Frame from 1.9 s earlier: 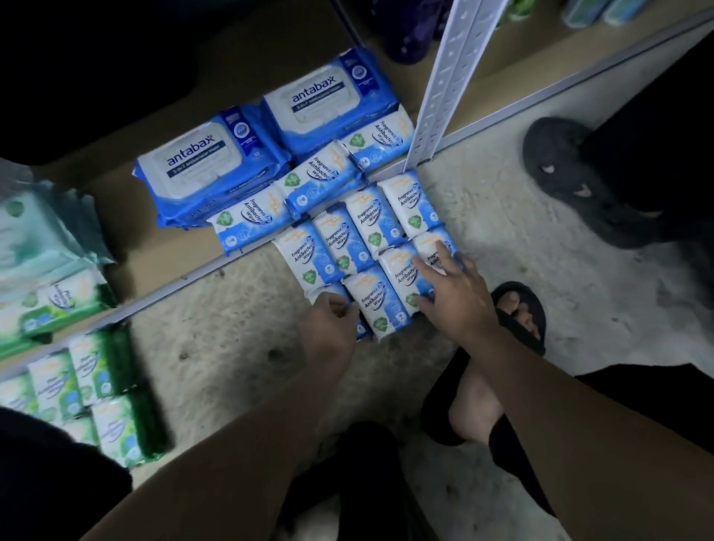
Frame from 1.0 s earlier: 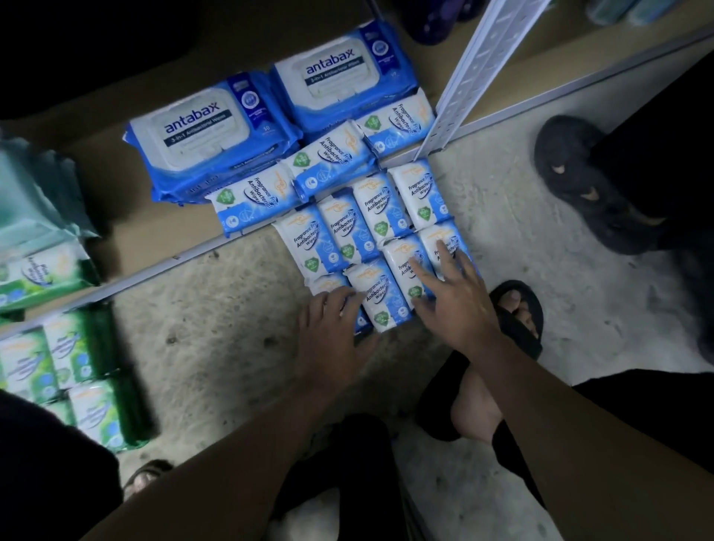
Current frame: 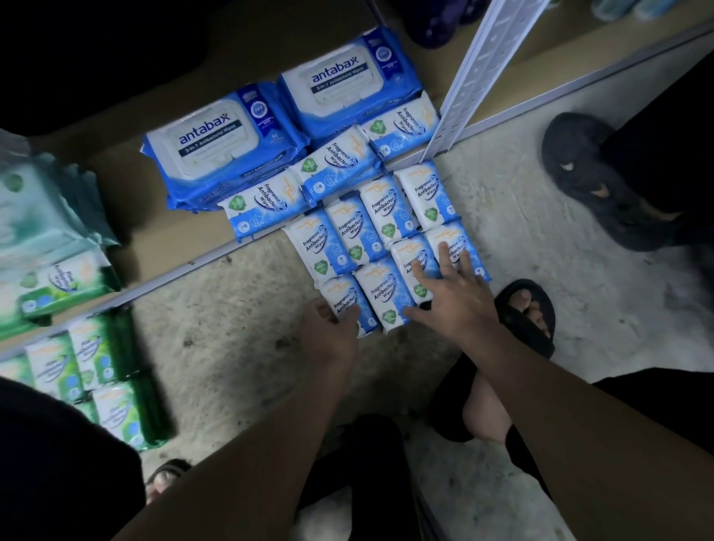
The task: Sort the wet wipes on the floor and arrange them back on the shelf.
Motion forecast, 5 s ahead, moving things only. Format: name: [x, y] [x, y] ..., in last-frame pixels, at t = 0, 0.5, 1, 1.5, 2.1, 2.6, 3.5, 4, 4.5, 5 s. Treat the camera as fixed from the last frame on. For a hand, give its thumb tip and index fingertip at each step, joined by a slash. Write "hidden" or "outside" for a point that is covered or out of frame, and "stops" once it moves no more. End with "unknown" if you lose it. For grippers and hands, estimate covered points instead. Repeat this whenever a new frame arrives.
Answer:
stack of three blue Antabax wipe packs: [221, 145] [221, 145] [221, 145] [221, 145] [221, 145] [215, 143] [191, 148] [189, 135] [258, 162] hidden
left hand: [356, 306]/[336, 305] [346, 329]/[334, 315] [287, 361]/[266, 304] [228, 341]/[189, 261] [199, 210]/[144, 187] [199, 160]/[151, 145] [164, 163]/[110, 145] [169, 148]/[144, 127] [222, 166]/[204, 135] unknown
right hand: [401, 308]/[416, 257] [411, 314]/[419, 256] [405, 324]/[404, 263] [371, 300]/[382, 191] [263, 189]/[284, 120] [237, 134]/[253, 72] [201, 157]/[222, 84] [208, 147]/[223, 71] [284, 171]/[323, 70] unknown

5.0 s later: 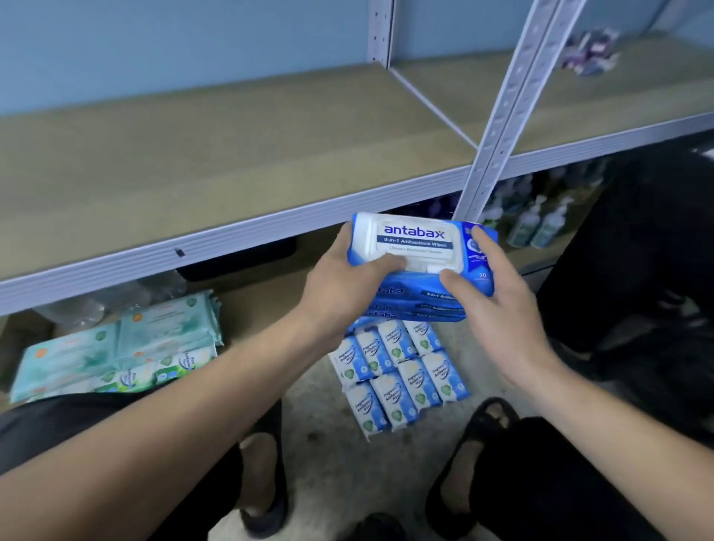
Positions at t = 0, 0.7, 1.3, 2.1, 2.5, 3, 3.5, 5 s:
stack of three blue Antabax wipe packs: [417, 262] [376, 97] [361, 115] [361, 119] stops
left hand: [402, 257]/[392, 230] [356, 101]/[323, 49] [344, 118]/[315, 75] [341, 148]/[314, 84] [332, 163]/[302, 90] [328, 153]/[302, 98] [304, 159]/[300, 124] [305, 164]/[291, 121]
right hand: [449, 271]/[474, 225] [404, 116]/[442, 52] [392, 129]/[409, 85] [394, 152]/[432, 86] [398, 158]/[436, 94] [412, 147]/[433, 107] [428, 142]/[448, 112] [416, 166]/[432, 153]

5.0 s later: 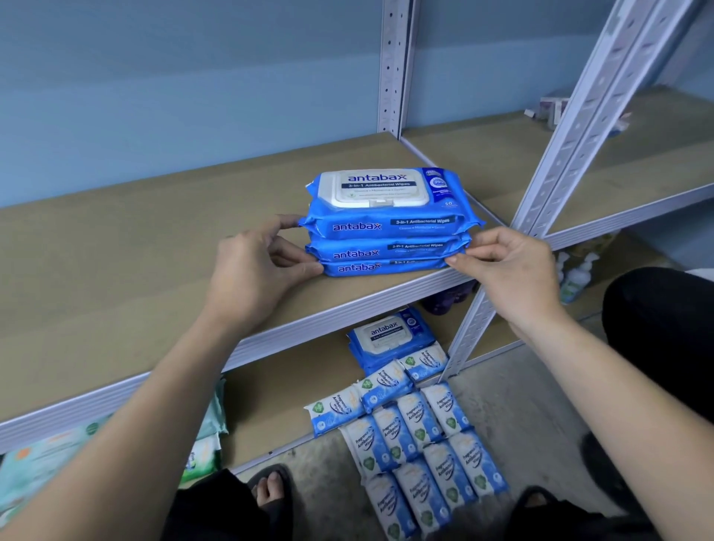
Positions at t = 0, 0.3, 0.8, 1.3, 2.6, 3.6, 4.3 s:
stack of three blue Antabax wipe packs: [387, 219] [387, 218] [388, 218] [381, 218] [355, 136] [357, 126] [357, 127]
left hand: [324, 266]/[308, 219] [324, 262]/[289, 203] [315, 262]/[294, 223] [325, 271]/[303, 238] [338, 245]/[313, 209] stops
right hand: [446, 260]/[464, 248] [447, 261]/[465, 248] [451, 260]/[469, 247] [398, 268]/[413, 196] [379, 163]/[377, 116] [353, 149]/[363, 104] [349, 147]/[354, 106]

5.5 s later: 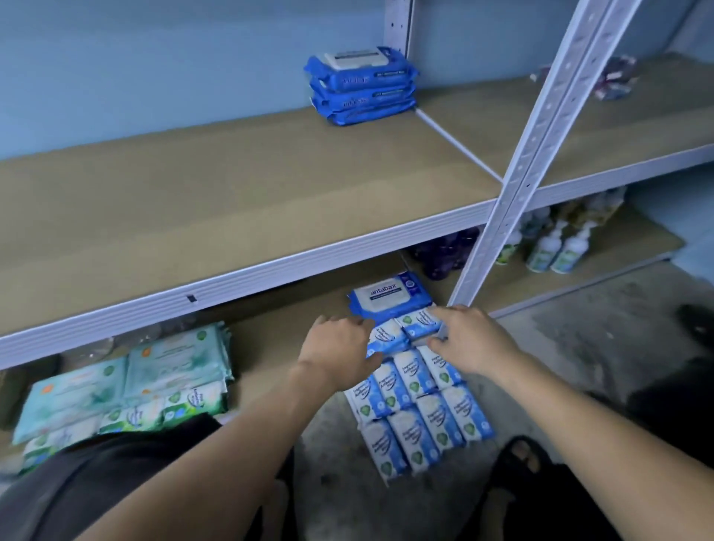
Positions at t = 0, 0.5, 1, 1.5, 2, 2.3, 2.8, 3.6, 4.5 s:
stack of two blue Antabax wipe packs: [389, 297] [389, 297] [384, 294] [379, 292] [391, 297] [411, 323] [455, 295] [359, 173] [357, 171]
left hand: [383, 350]/[368, 329] [387, 319]/[361, 302] [383, 308]/[356, 293] [369, 308]/[358, 292] [373, 298]/[362, 285] [388, 330]/[386, 307] [432, 299]/[388, 249] [325, 170]/[301, 152] [284, 199]/[287, 200]
right hand: [424, 336]/[429, 305] [399, 313]/[405, 291] [397, 298]/[409, 279] [394, 296]/[405, 273] [400, 301]/[419, 280] [427, 326]/[448, 298] [493, 307]/[516, 262] [386, 187]/[400, 146] [430, 179]/[428, 169]

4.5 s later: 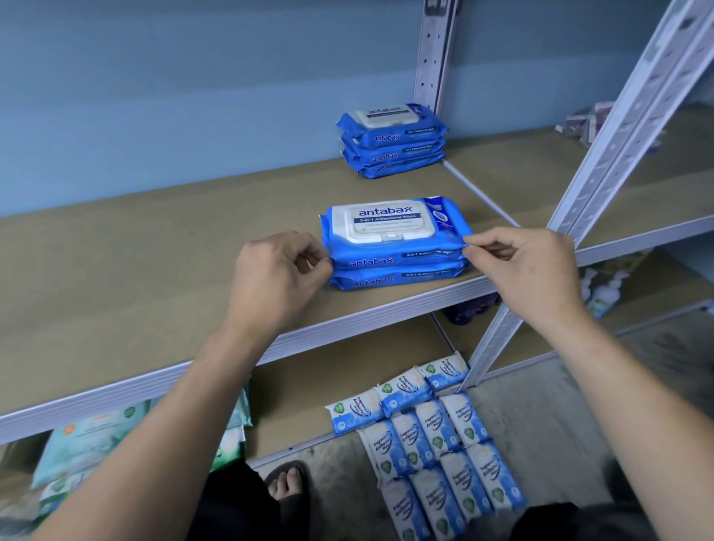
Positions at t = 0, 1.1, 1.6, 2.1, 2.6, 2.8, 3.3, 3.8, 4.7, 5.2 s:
stack of two blue Antabax wipe packs: [395, 240] [397, 240] [395, 239] [383, 238] [314, 199] [297, 184] [287, 169] [288, 160] [296, 169] [296, 169]
left hand: [321, 265]/[324, 267] [329, 271]/[306, 235] [326, 281]/[304, 245] [285, 268]/[260, 241] [283, 268]/[259, 240] [283, 267]/[260, 239] [287, 267]/[260, 239] [285, 267]/[260, 240] [364, 329]/[333, 289] [382, 427]/[369, 389]
right hand: [468, 248]/[466, 238] [452, 263]/[474, 246] [457, 270]/[483, 204] [405, 282]/[398, 231] [333, 220]/[322, 182] [314, 204]/[305, 167] [307, 189]/[295, 155] [307, 180]/[297, 145] [386, 302]/[389, 247] [469, 419]/[466, 371]

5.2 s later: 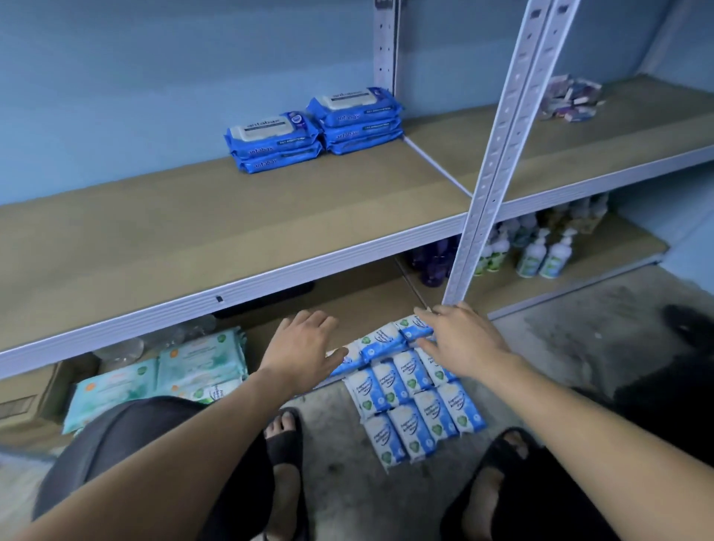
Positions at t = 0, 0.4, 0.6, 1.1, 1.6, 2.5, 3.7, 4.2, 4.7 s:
small blue-white wipe pack: [346, 358] [346, 358] [346, 358] [343, 361] [341, 363] [331, 368] [342, 369] [387, 291] [349, 207]
bunch of small blue-white wipe packs: [436, 366] [436, 366] [436, 366] [436, 366] [434, 362] [432, 363] [457, 354] [462, 272] [409, 185]
left hand: [347, 345]/[338, 321] [336, 361]/[329, 347] [338, 360]/[332, 347] [340, 358]/[337, 348] [339, 359]/[336, 348] [332, 367]/[326, 359] [346, 363]/[333, 357] [381, 293]/[371, 279] [346, 196]/[328, 193]
right hand: [415, 336]/[417, 303] [434, 379]/[438, 358] [431, 385]/[436, 366] [438, 380]/[441, 367] [432, 371]/[443, 352] [428, 366]/[436, 369] [466, 355]/[475, 353] [469, 281]/[478, 279] [418, 183]/[425, 190]

